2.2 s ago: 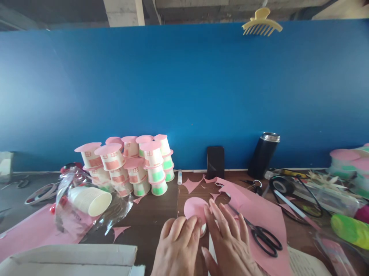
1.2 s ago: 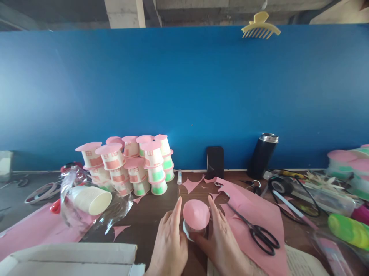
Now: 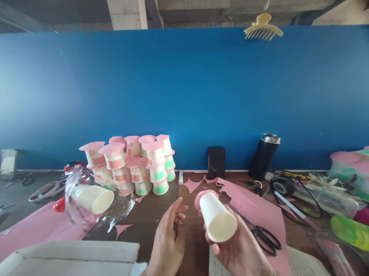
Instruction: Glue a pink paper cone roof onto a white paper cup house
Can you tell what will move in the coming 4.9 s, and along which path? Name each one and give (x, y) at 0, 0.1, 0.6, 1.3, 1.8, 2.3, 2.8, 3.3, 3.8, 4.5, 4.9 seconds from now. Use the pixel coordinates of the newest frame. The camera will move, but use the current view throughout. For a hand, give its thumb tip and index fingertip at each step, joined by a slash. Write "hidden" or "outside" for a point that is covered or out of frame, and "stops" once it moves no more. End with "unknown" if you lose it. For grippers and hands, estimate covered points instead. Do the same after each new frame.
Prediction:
white paper cup house with pink roof: (216, 216) (213, 217) (202, 230) (198, 240) (198, 240) (198, 241) (198, 239) (199, 240) (201, 236) (193, 225) (193, 220)
left hand: (179, 221)/(180, 200) (179, 219)/(179, 200) (181, 213)/(183, 203) (187, 221)/(194, 214) (188, 223)/(195, 216) (188, 225)/(196, 218) (186, 220)/(192, 215) (191, 226)/(197, 222) (194, 228)/(198, 220) (171, 220)/(183, 206) (186, 233)/(194, 230)
right hand: (224, 208)/(207, 211) (220, 208)/(208, 209) (207, 221)/(207, 241) (195, 240)/(198, 235) (195, 241)/(196, 232) (194, 242)/(195, 234) (197, 239)/(197, 231) (193, 244)/(196, 233) (196, 238)/(198, 230) (201, 237)/(204, 213) (212, 248)/(195, 227)

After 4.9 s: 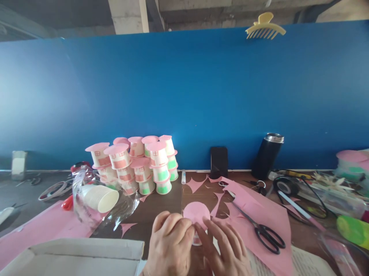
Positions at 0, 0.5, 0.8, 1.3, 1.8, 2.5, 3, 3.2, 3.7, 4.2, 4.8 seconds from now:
left hand: (190, 232)/(198, 229) (187, 230)/(195, 232) (185, 227)/(196, 222) (184, 221)/(194, 211) (183, 216)/(191, 203) (190, 219)/(195, 204) (193, 219)/(194, 203) (193, 220)/(195, 203) (190, 222)/(195, 209) (194, 224)/(192, 207) (197, 233)/(201, 212)
right hand: (216, 247)/(199, 226) (215, 247)/(197, 227) (216, 246)/(204, 219) (217, 240)/(206, 213) (214, 230)/(202, 206) (211, 226)/(197, 204) (217, 227)/(205, 204) (214, 228)/(202, 206) (213, 232)/(206, 210) (212, 240)/(207, 218) (208, 245)/(192, 223)

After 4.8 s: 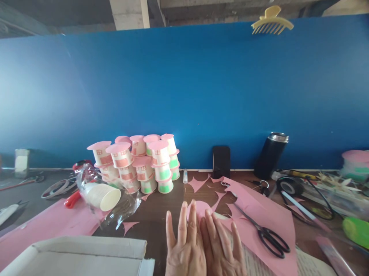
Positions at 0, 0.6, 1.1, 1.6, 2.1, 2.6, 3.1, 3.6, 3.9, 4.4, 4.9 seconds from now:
white paper cup house with pink roof: (199, 218) (196, 220) (197, 222) (199, 221) (199, 218) (199, 218) (193, 209) (194, 210) (195, 210) (196, 210) (203, 215)
left hand: (200, 233)/(203, 212) (185, 225)/(182, 204) (180, 224)/(179, 202) (195, 237)/(191, 211) (190, 228)/(189, 203) (191, 222)/(191, 200) (200, 220)/(191, 208) (198, 218)/(194, 211) (195, 213)/(198, 211) (199, 219)/(191, 203) (199, 228)/(195, 205)
right hand: (211, 245)/(195, 223) (215, 245)/(201, 221) (218, 244)/(210, 216) unknown

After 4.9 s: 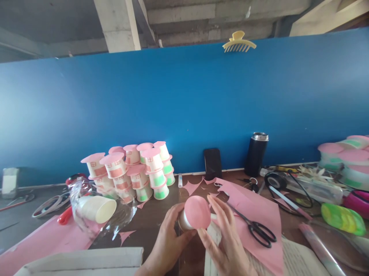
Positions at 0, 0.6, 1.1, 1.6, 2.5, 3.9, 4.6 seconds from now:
right hand: (206, 225)/(212, 198) (202, 230)/(203, 204) (199, 233)/(202, 205) (200, 232)/(207, 202) (200, 231)/(207, 202) (197, 236)/(201, 205) (195, 237)/(196, 209)

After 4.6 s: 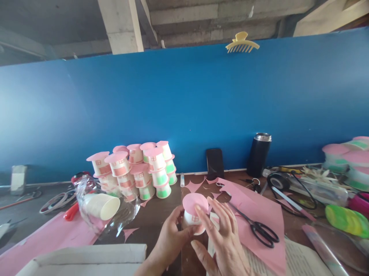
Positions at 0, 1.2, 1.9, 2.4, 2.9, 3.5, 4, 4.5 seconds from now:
left hand: (199, 226)/(194, 208) (201, 229)/(194, 208) (185, 211)/(195, 207) (196, 224)/(199, 209) (197, 224)/(196, 212) (198, 227)/(195, 211) (200, 230)/(195, 203) (199, 223)/(193, 204)
right hand: (197, 235)/(198, 208) (200, 230)/(208, 200) (199, 233)/(208, 204) (197, 221)/(192, 215) (193, 226)/(194, 214) (195, 229)/(198, 210) (198, 225)/(203, 204) (200, 226)/(200, 204)

